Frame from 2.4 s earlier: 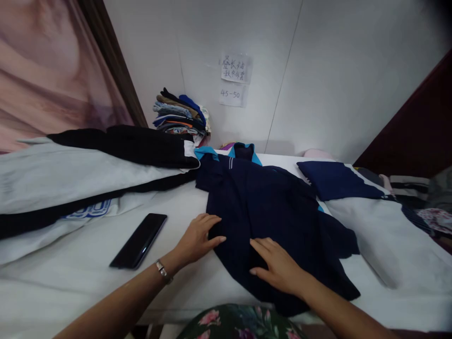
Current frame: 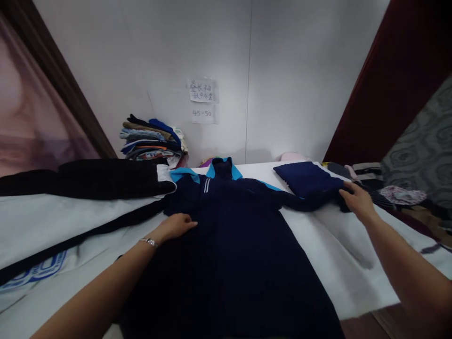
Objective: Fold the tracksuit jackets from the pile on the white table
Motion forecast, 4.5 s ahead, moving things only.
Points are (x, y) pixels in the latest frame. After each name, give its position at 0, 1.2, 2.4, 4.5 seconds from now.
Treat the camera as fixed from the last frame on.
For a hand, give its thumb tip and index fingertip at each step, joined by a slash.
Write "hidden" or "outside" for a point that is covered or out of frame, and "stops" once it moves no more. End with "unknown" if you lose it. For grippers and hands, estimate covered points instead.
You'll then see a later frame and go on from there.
left hand: (195, 222)/(190, 226) (169, 188)/(163, 182) (220, 217)/(216, 207) (237, 284)/(245, 260)

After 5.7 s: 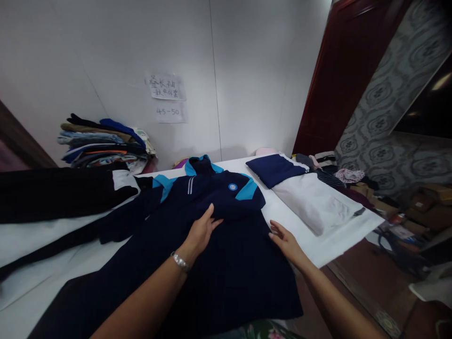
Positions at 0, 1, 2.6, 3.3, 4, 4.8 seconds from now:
navy tracksuit jacket with turquoise panels: (212, 243) (181, 249) (204, 226) (201, 225) (198, 226) (196, 231)
right hand: (268, 232)/(267, 219) (204, 292)/(191, 261) (234, 168)/(238, 165) (232, 248)/(229, 236) (231, 296)/(216, 282) (222, 191)/(220, 182)

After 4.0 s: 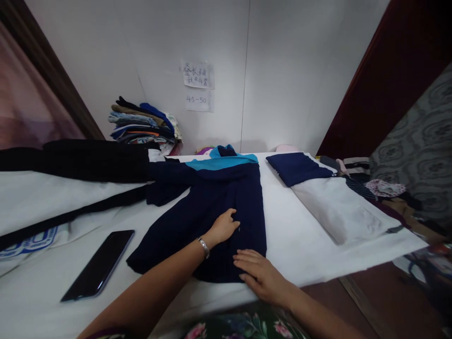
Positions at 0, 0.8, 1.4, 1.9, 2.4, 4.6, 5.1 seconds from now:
left hand: (237, 221)/(235, 212) (226, 226)/(230, 213) (224, 229)/(231, 222) stops
right hand: (240, 278)/(228, 262) (240, 181)/(239, 172) (235, 173)/(233, 172) (234, 186)/(239, 179) (233, 197)/(237, 188) (247, 149)/(246, 149) (248, 160)/(249, 158)

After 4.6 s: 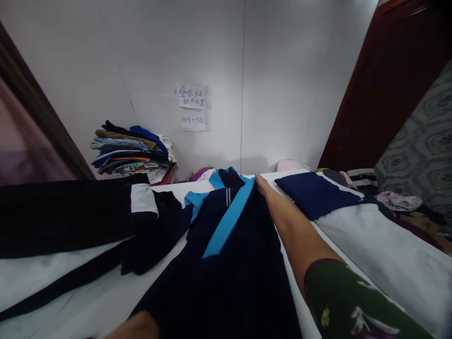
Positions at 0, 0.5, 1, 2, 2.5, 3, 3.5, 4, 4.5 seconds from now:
navy tracksuit jacket with turquoise panels: (230, 259) (222, 276) (224, 270) (229, 283) (231, 286) (303, 301) (293, 281) (293, 280) (293, 288)
right hand: (256, 172)/(254, 173) (259, 187)/(259, 184) (263, 215)/(270, 200) (276, 269)/(276, 247) unknown

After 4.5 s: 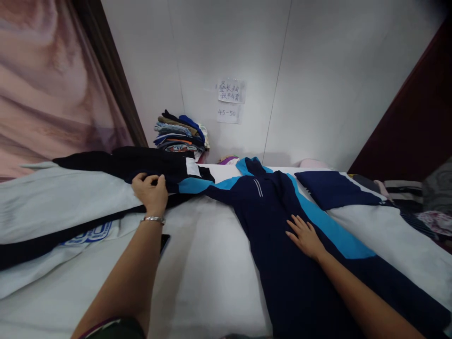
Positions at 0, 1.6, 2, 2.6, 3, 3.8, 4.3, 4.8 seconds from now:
navy tracksuit jacket with turquoise panels: (293, 240) (288, 225) (283, 224) (284, 229) (285, 232) (283, 235) (284, 234) (289, 236)
left hand: (162, 176)/(161, 179) (250, 173)/(247, 174) (239, 174)/(236, 173) (242, 186)/(241, 185) (228, 208)/(231, 206) (233, 212)/(235, 212) (239, 217)/(233, 227) (244, 219)/(241, 222)
right hand: (287, 232)/(286, 221) (245, 231)/(245, 216) (245, 230)/(246, 216) (247, 230)/(246, 216) (247, 228)/(247, 215) (269, 299)/(261, 293) (289, 281)/(291, 280) (278, 292)/(276, 290)

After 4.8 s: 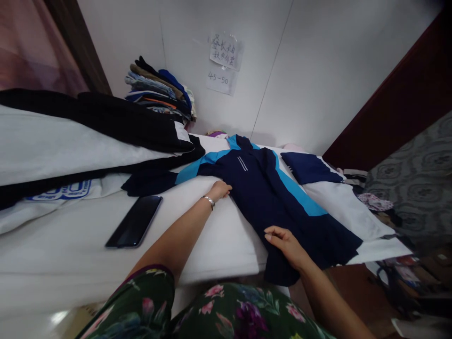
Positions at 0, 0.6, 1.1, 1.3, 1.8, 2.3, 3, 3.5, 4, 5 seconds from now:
navy tracksuit jacket with turquoise panels: (274, 200) (273, 207) (272, 207) (272, 209) (270, 209) (265, 203) (262, 197) (254, 201) (254, 203) (258, 205)
left hand: (234, 188)/(230, 190) (234, 194)/(230, 197) (233, 198)/(233, 199) (229, 190)/(226, 195) (225, 189)/(221, 196) (221, 180)/(221, 179) (221, 178)/(218, 179) (225, 176)/(220, 180) (210, 165)/(209, 168) (168, 172)/(155, 175)
right hand: (264, 236)/(261, 237) (252, 249)/(250, 245) (254, 247)/(250, 251) (250, 245)/(251, 249) (251, 252)/(249, 254) (245, 255)/(242, 254) (252, 227)/(250, 211) (272, 187)/(275, 178) unknown

